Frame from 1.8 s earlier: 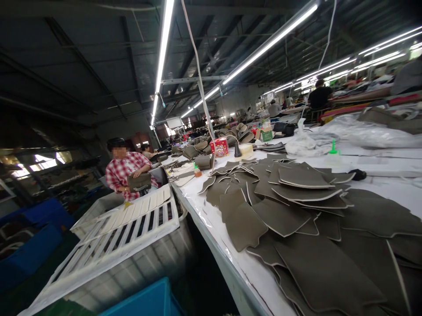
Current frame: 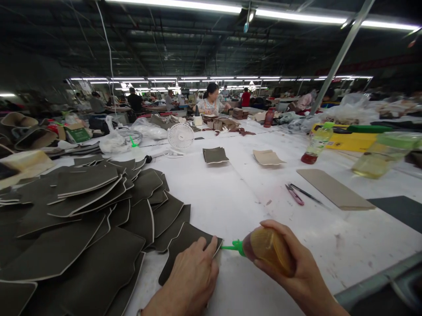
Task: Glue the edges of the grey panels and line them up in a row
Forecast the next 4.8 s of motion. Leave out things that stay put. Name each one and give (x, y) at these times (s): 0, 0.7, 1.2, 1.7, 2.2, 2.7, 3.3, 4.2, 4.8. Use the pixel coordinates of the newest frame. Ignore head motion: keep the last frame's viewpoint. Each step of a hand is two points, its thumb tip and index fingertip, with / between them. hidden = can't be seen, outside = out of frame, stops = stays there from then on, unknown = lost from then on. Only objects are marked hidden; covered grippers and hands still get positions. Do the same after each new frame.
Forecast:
glue squeeze bottle with green nozzle: (267, 249) (269, 252) (270, 251) (270, 272) (271, 273) (272, 281) (271, 285) (274, 244) (273, 252)
right hand: (257, 253)/(264, 227) (262, 254)/(266, 229) (264, 256)/(268, 230) (264, 280)/(262, 242) (266, 289)/(264, 247) (271, 300)/(264, 251) (272, 304)/(262, 252) (265, 256)/(270, 225) (265, 260)/(269, 230)

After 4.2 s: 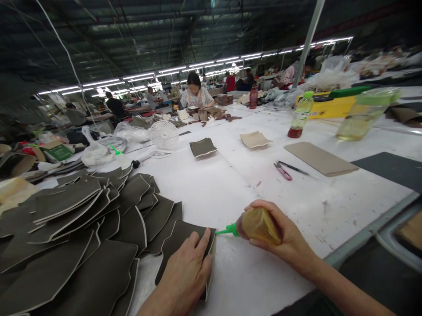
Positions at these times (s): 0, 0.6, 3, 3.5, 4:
glue squeeze bottle with green nozzle: (258, 226) (259, 234) hidden hidden (286, 220)
dark grey panel: (185, 251) (186, 253) (205, 149) stops
dark grey panel: (168, 226) (168, 226) (168, 226) (174, 228) (182, 265)
left hand: (207, 254)/(213, 233) (202, 252)/(209, 230) (202, 166)/(200, 166) (177, 236)/(172, 216) (179, 297)/(189, 274)

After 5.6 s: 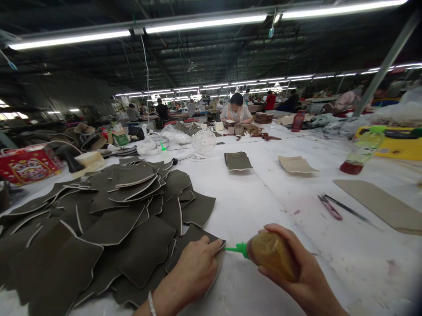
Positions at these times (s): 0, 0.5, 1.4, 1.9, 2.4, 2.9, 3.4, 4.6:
glue squeeze bottle with green nozzle: (271, 254) (266, 256) (271, 256) (270, 250) (267, 269) (270, 271) (267, 282) (269, 264)
right hand: (262, 260)/(268, 230) (257, 263)/(260, 237) (263, 255)/(267, 233) (264, 257)/(268, 234) (262, 269)/(265, 241) (261, 282)/(264, 250) (262, 291)/(262, 252) (263, 267)/(266, 238)

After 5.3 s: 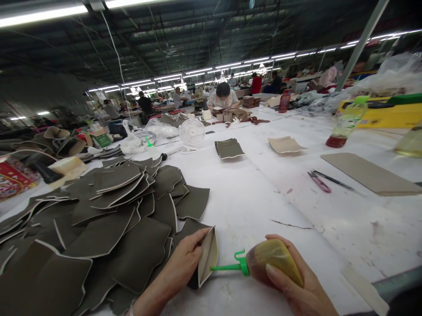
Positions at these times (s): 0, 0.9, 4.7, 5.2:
dark grey panel: (191, 248) (193, 253) (233, 158) (233, 158)
dark grey panel: (193, 202) (193, 202) (198, 205) (202, 223)
left hand: (201, 250)/(217, 230) (209, 252)/(219, 233) (215, 216)/(202, 200) unknown
right hand: (271, 253)/(271, 237) (261, 271)/(263, 238) unknown

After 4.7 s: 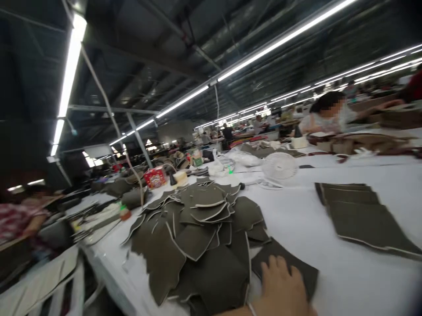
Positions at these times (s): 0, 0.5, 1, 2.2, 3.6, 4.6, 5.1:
dark grey panel: (285, 270) (292, 305) outside outside outside outside outside

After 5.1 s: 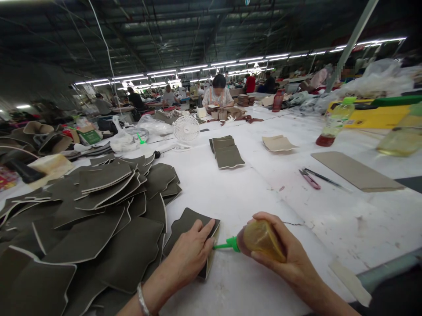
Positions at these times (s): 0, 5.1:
dark grey panel: (191, 238) (236, 156)
left hand: (212, 236)/(216, 221) (199, 232)/(197, 211)

